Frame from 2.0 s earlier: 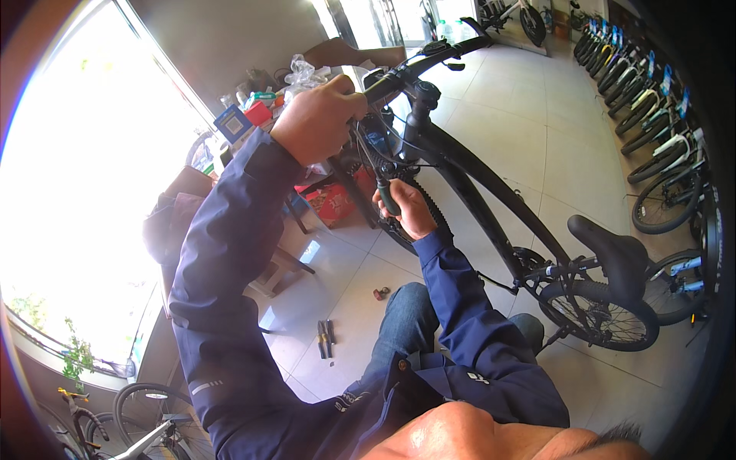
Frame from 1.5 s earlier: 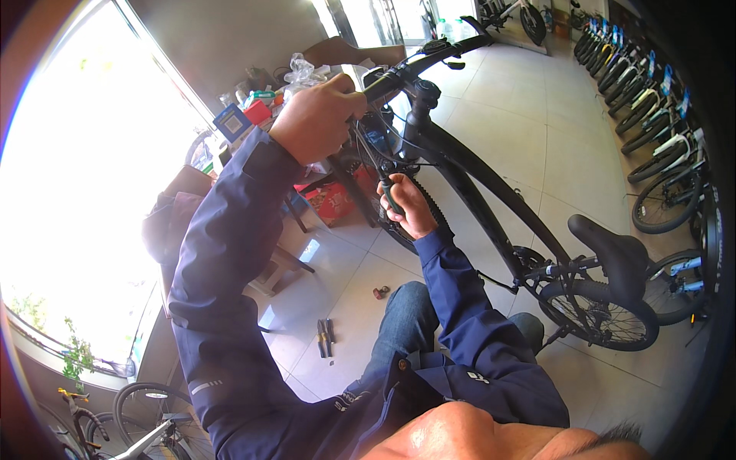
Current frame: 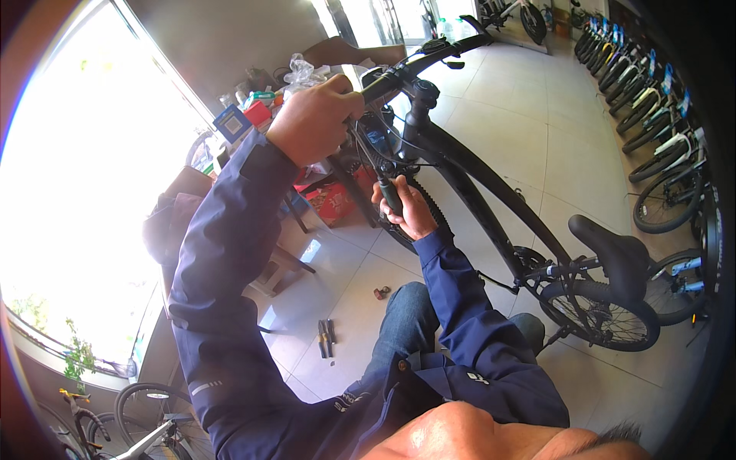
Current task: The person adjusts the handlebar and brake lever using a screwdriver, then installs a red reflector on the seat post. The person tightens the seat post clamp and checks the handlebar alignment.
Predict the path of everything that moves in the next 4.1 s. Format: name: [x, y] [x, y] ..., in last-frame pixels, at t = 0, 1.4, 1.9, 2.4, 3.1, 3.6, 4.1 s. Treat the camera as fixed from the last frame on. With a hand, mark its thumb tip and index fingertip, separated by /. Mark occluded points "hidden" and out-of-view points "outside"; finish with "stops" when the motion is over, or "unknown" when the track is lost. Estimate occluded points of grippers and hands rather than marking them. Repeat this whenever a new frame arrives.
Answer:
left hand: [336, 125]/[350, 114] [339, 125]/[365, 103] [335, 96]/[359, 81] [330, 94]/[350, 87] [395, 279]/[400, 271] [422, 315]/[414, 316] [417, 315]/[411, 317]

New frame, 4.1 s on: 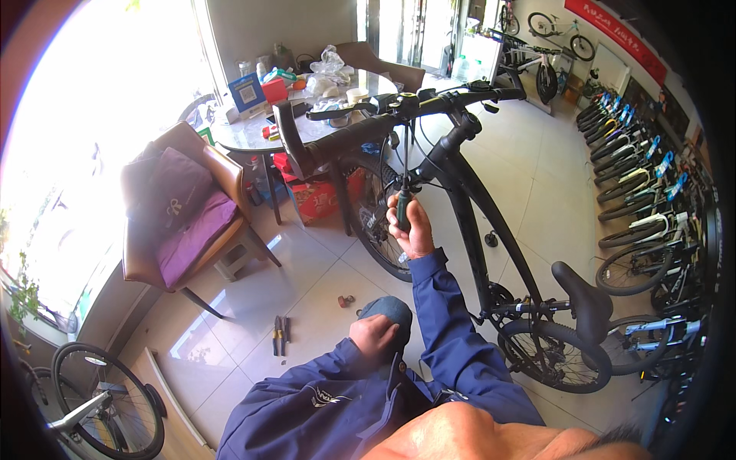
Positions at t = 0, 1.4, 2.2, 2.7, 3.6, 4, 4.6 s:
left hand: [395, 327]/[387, 329] [409, 120]/[409, 93] [427, 129]/[431, 109] [406, 329]/[395, 330] [326, 139]/[324, 138] [314, 148]/[313, 143] [304, 148]/[308, 141]
right hand: [418, 198]/[395, 200] [402, 200]/[402, 192] [412, 198]/[394, 195] [411, 192]/[389, 196] [402, 190]/[404, 191] stops

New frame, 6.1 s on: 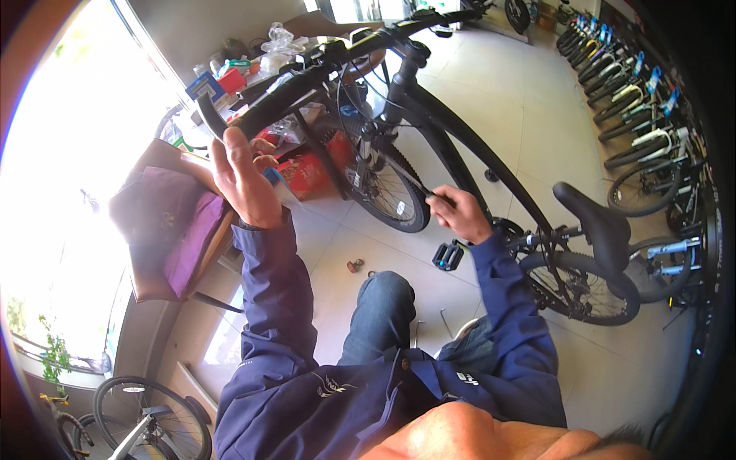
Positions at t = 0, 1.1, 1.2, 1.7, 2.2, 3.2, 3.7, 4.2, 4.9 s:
green-handled screwdriver: [428, 192] [493, 284] [496, 286] [493, 286] [492, 298] [453, 324] [447, 325] [439, 320] [442, 311]
left hand: [228, 140]/[236, 133] [342, 54]/[300, 41] [359, 66]/[325, 44] [465, 313]/[465, 312] [449, 364]/[450, 352] [461, 381]/[467, 364] [457, 378]/[462, 363] [449, 372]/[454, 359] [434, 370]/[430, 362]
right hand: [433, 201]/[432, 205] [493, 293]/[500, 290] [496, 295]/[503, 292] [495, 297]/[502, 292] [494, 310]/[502, 302] [456, 331]/[463, 324] [451, 330]/[458, 325] [446, 324]/[451, 320] [429, 324]/[431, 322]

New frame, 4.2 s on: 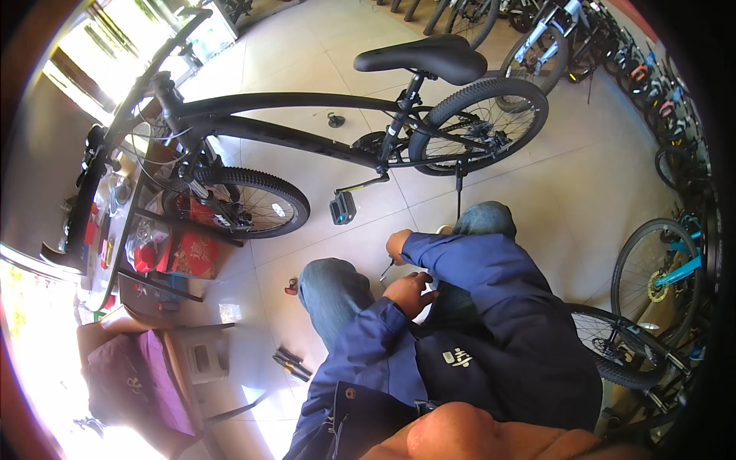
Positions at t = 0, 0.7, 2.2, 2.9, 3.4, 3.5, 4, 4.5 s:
green-handled screwdriver: [391, 263] [390, 255] [408, 280] [427, 147] [439, 148] [443, 146] [434, 155] [428, 158]
red reflector with black clamp: [291, 286] hidden [296, 290] [320, 149] [359, 127] [360, 129] [346, 129] [352, 125]
left hand: [435, 294]/[428, 280] [423, 305]/[415, 302] [306, 302]/[304, 296] [312, 161]/[312, 148] [347, 134]/[355, 123] [354, 135]/[355, 125] [340, 145]/[339, 142] [344, 143]/[347, 130]
right hand: [399, 261]/[401, 255] [390, 274]/[391, 272] [414, 282]/[415, 276] [448, 161]/[443, 144] [463, 155]/[453, 146] [467, 152]/[454, 144] [458, 160]/[448, 151] [452, 164]/[442, 155]

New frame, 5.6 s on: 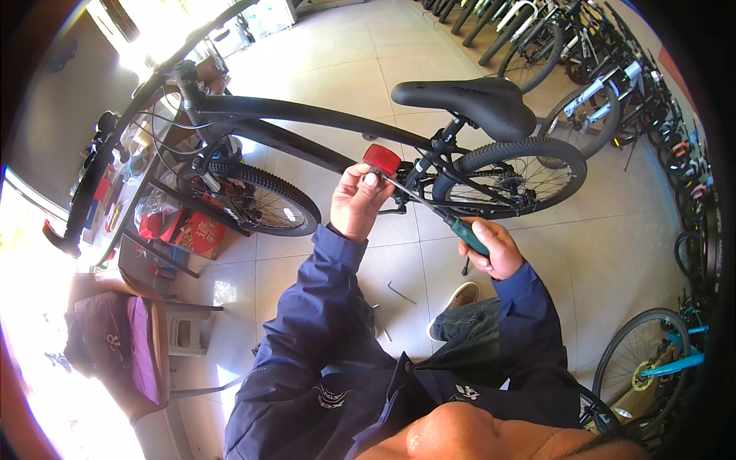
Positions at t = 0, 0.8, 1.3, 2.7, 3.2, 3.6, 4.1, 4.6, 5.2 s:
green-handled screwdriver: [449, 219] [449, 203] [447, 200] [443, 204] [476, 185] [521, 204] [480, 193] [457, 160] [458, 158]
red reflector with black clamp: [381, 162] [374, 158] [371, 159] [368, 159] [364, 165] [433, 208] [463, 187] hidden hidden
left hand: [369, 178]/[369, 167] [364, 176]/[367, 166] [364, 176]/[367, 166] [361, 176]/[361, 166] [352, 173]/[356, 166] [416, 198]/[422, 195] [449, 177]/[444, 167] [433, 115]/[431, 111] [423, 118]/[424, 112]
right hand: [478, 224]/[456, 223] [495, 201]/[469, 212] [497, 207]/[486, 203] [478, 214]/[472, 208] [486, 215]/[490, 195] [507, 196]/[507, 194] [465, 183]/[461, 186] [459, 124]/[462, 124] [454, 123]/[456, 124]

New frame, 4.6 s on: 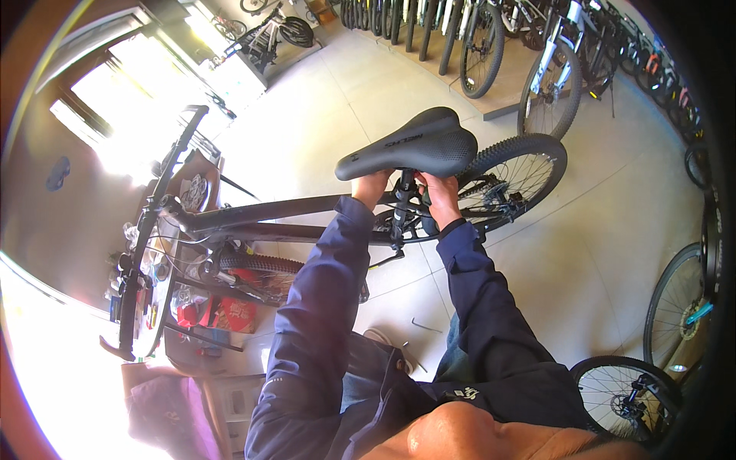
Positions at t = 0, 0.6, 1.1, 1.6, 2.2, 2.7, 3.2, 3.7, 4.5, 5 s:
green-handled screwdriver: [427, 198] [426, 197] [425, 196] [442, 200] [466, 205] [449, 236] [417, 257] stops
small metal screw: hidden hidden hidden hidden [432, 276] [403, 258] [368, 236] stops
left hand: [393, 163]/[391, 158] [387, 167]/[386, 161] [405, 181]/[399, 172] [414, 177]/[407, 162] [417, 283]/[424, 275] [374, 238]/[378, 241] [350, 237]/[360, 233] stops
right hand: [417, 164]/[422, 161] [412, 165]/[416, 164] [427, 159]/[420, 170] [447, 165]/[442, 173] [457, 214]/[457, 201] [449, 247]/[455, 233] [428, 268]/[424, 250] stops

